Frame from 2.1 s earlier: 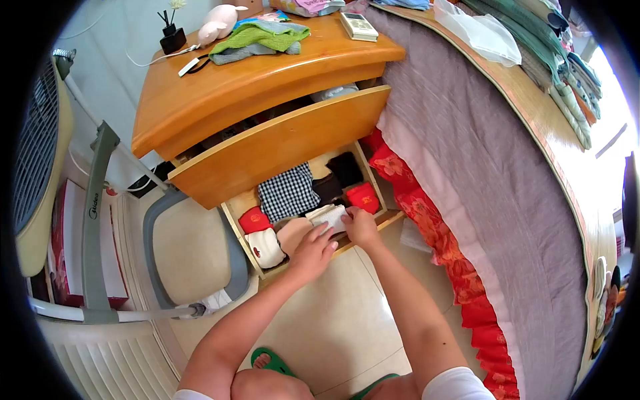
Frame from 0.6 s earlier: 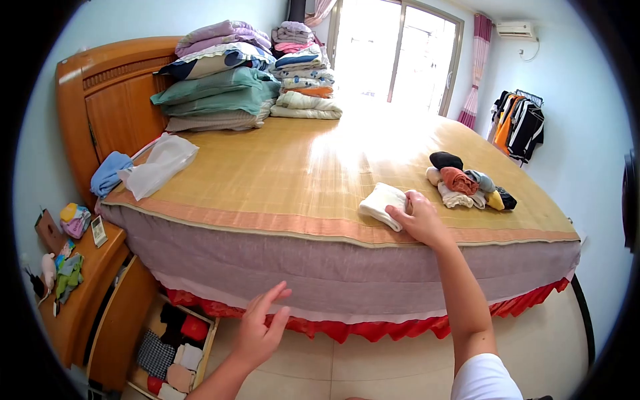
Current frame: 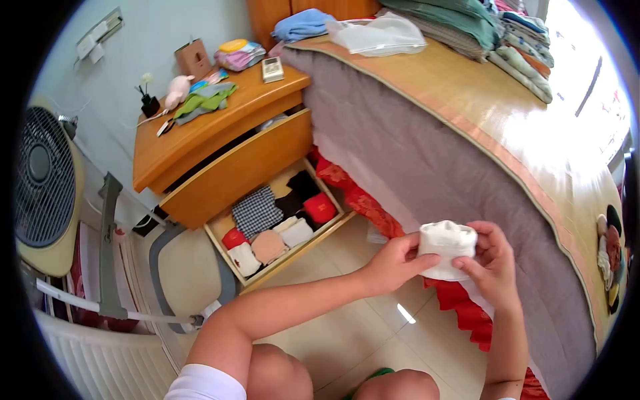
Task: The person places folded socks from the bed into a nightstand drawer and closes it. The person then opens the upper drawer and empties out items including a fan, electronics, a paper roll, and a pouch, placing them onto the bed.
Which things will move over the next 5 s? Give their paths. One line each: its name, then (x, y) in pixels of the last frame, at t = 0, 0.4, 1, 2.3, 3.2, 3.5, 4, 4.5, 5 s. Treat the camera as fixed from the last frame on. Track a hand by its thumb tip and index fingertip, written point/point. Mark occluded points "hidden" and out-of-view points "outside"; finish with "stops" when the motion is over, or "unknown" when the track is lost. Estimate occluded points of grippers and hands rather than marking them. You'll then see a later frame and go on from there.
white folded socks: (446, 250) (324, 229) (241, 232) hidden hidden hidden hidden (232, 236) (232, 236)
blue-grey folded socks: hidden hidden hidden hidden hidden (614, 252) (611, 224) (611, 223) hidden
rust-orange folded socks: (612, 245) (612, 245) (612, 245) (612, 245) (612, 245) (600, 236) (584, 202) (584, 200) (580, 196)
cream ruffled folded socks: (604, 262) (604, 262) (604, 262) (604, 262) (604, 262) (590, 250) (571, 229) (562, 208) (562, 208)
white and light blue folded socks: (610, 279) (610, 279) (610, 279) (610, 279) (610, 279) (600, 271) (588, 245) (587, 237) (587, 237)
yellow folded socks: hidden hidden hidden hidden (607, 291) (605, 282) (590, 256) (598, 245) (598, 245)
black socks with white brick pattern: hidden hidden hidden hidden (619, 256) (616, 241) hidden hidden hidden
black folded socks: (613, 219) (613, 219) (613, 219) (613, 219) (613, 219) (606, 208) (595, 176) stops
beige folded socks: (602, 224) (602, 224) (602, 224) (602, 224) (602, 224) (598, 212) (586, 187) (579, 179) (579, 179)
left hand: (435, 260)/(440, 240) (317, 232)/(317, 227) (233, 234)/(229, 234) (385, 233)/(394, 221) (578, 246)/(588, 204) (594, 254)/(602, 206) (588, 229)/(593, 193) (588, 199)/(572, 169) (582, 231)/(582, 178)
right hand: (454, 262)/(468, 225) (352, 251)/(355, 237) (315, 278)/(315, 273) (556, 274)/(560, 270) unknown

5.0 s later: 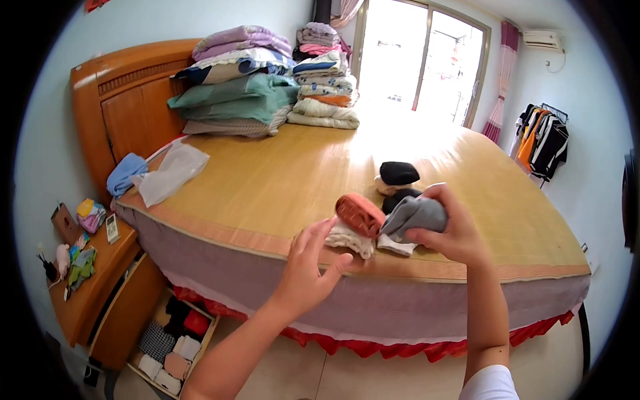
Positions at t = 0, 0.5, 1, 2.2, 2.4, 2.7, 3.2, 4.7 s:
blue-grey folded socks: (415, 218) (222, 327) (162, 355) (160, 351) stops
rust-orange folded socks: (360, 214) (360, 214) (360, 214) (360, 214) (360, 214) (361, 218) (238, 320) (173, 330)
left hand: (350, 260)/(331, 217) (231, 338)/(225, 324) (162, 358)/(160, 356) (171, 348)/(170, 341) (193, 343)/(193, 336) (212, 346)/(213, 338) (220, 355)/(210, 325) (175, 338)/(170, 339)
right hand: (406, 242)/(417, 204) (220, 329)/(224, 313) (196, 357)/(196, 354) (224, 325)/(218, 314) (315, 259)/(316, 240) (352, 231)/(377, 197) (252, 333)/(227, 303) (238, 350)/(234, 345)

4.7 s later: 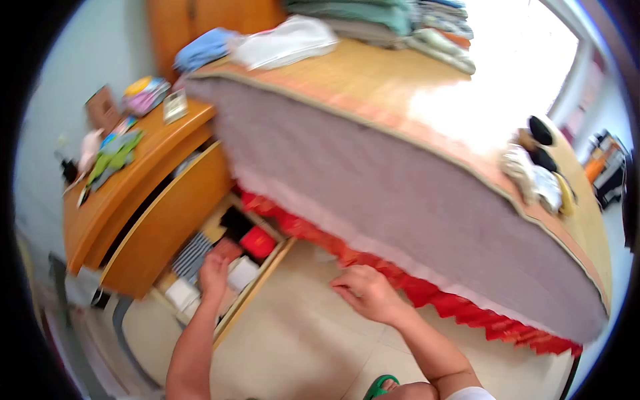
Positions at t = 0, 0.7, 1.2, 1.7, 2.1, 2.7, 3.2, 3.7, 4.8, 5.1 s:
cream ruffled folded socks: (518, 170) (521, 165) (348, 290) (216, 245) (218, 228) (212, 231) stops
white and light blue folded socks: (546, 188) (546, 188) (546, 188) (546, 188) (546, 188) (546, 188) (546, 188) (539, 183) (251, 292) (213, 281)
left hand: (226, 260)/(219, 261) (308, 279)/(306, 275) (339, 290)/(345, 272) (207, 248)/(208, 244) (207, 229)/(202, 226) (204, 240)/(199, 232) (276, 281)/(279, 269) (313, 300)/(318, 294) (241, 293)/(244, 296) (204, 282)/(209, 287)
right hand: (340, 290)/(338, 284) (523, 188)/(526, 138) (361, 283)/(334, 254) (323, 311)/(305, 279) (346, 313)/(336, 291) (344, 311)/(333, 293) (418, 279)/(412, 263) (537, 192)/(553, 168) (298, 316)/(296, 304) (289, 329)/(286, 318)

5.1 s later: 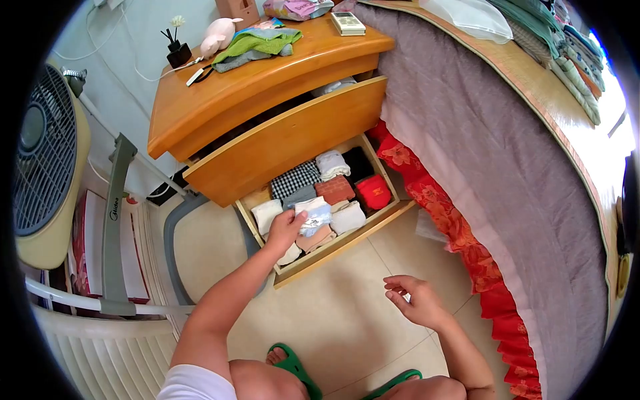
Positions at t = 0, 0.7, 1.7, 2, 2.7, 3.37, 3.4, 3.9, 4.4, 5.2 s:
white and light blue folded socks: (313, 215) (358, 171) stops
yellow folded socks: hidden hidden hidden hidden (613, 277) (458, 279) (454, 278) (305, 209) (267, 189) (268, 189)
left hand: (304, 212)/(305, 219) (352, 169)/(349, 176) (384, 208)/(384, 205) (432, 263)/(437, 259) (474, 303)/(482, 297) (451, 282)/(454, 260) (446, 281)/(450, 260) (296, 212)/(299, 207) (259, 193)/(253, 192) (261, 198)/(262, 181)
right hand: (388, 294)/(388, 281) (413, 308)/(411, 297) (472, 303)/(471, 290) unknown

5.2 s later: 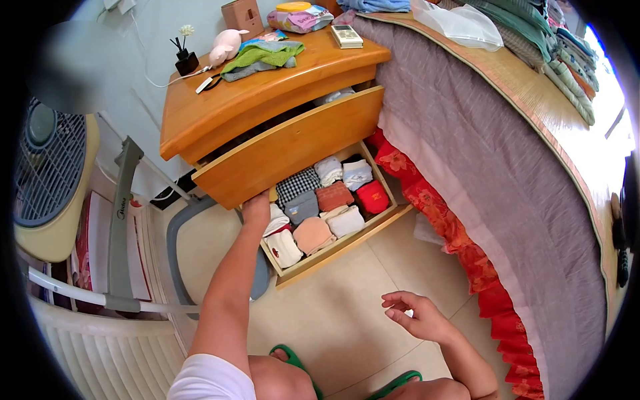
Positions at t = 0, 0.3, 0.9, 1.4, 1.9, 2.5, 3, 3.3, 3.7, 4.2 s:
black socks with white brick pattern: hidden hidden hidden hidden hidden (564, 285) (348, 208) (325, 179) (337, 162) (338, 158)
left hand: (264, 202)/(265, 187) (272, 207)/(265, 190) (315, 236)/(315, 211) (390, 241)/(406, 211) (538, 282)/(554, 269) (540, 312)/(550, 258) (346, 210)/(340, 204) (322, 180)/(320, 175) (329, 158)/(319, 151) (332, 148)/(322, 144)
right hand: (388, 314)/(385, 299) (393, 312)/(389, 298) (430, 296)/(426, 282) (599, 312)/(607, 302) unknown

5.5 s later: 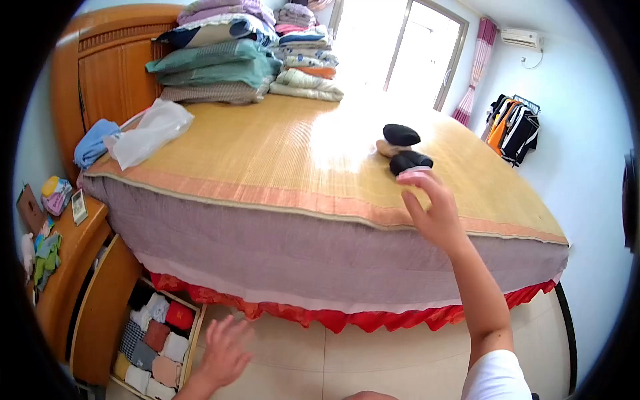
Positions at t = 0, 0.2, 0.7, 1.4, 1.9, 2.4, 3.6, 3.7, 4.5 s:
black rolled socks: (404, 163) (402, 166) (388, 191) (209, 371) (178, 326) (175, 329) (179, 333) stops
black folded socks: (401, 134) (401, 134) (401, 134) (401, 134) (401, 134) (401, 134) (401, 134) (399, 135) (344, 173)
beige folded socks: (388, 149) (388, 149) (388, 149) (388, 149) (388, 149) (388, 149) (388, 149) (388, 149) (322, 188)
small black folded socks: (422, 161) (422, 161) (422, 161) (422, 161) (422, 161) (422, 161) (422, 161) (408, 158) (375, 200)
left hand: (252, 358)/(251, 334) (290, 361)/(296, 340) (289, 365)/(290, 340) (212, 373)/(207, 356) (187, 362)/(179, 351) (189, 368)/(177, 351) (276, 354)/(271, 326) (299, 349)/(296, 322) (304, 301)/(298, 270)
right hand: (408, 192)/(405, 180) (403, 168)/(405, 151) (402, 198)/(388, 180) (225, 379)/(206, 367) (184, 326)/(180, 317) (184, 333)/(180, 328) (409, 181)/(402, 157) (407, 148)/(411, 124) (352, 175)/(344, 150)

